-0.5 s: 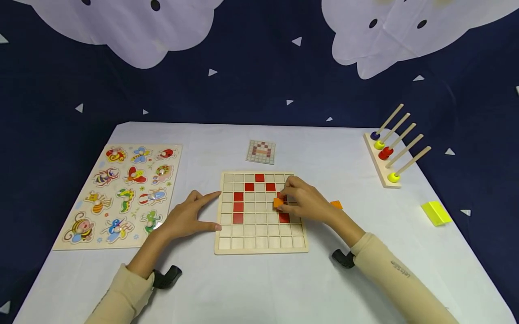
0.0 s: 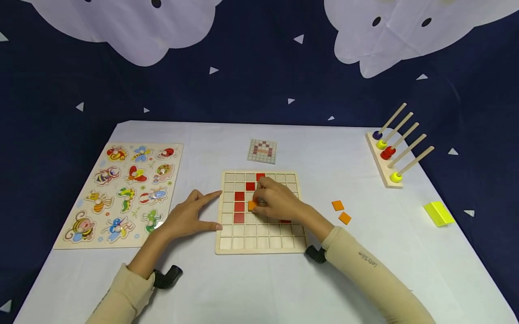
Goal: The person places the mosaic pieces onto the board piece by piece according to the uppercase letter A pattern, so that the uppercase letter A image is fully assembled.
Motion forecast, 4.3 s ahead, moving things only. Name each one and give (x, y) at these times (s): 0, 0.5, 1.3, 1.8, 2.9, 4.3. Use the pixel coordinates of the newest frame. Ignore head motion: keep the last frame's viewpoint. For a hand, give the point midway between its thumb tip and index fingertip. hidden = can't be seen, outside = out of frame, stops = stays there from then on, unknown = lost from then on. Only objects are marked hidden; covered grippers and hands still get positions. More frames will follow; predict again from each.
orange square mosaic tile: (338, 205) (338, 205) (337, 205) (334, 204) (260, 206) (262, 207)
right hand: (255, 207) (252, 208) (337, 204) (335, 206) (262, 209) (347, 220)

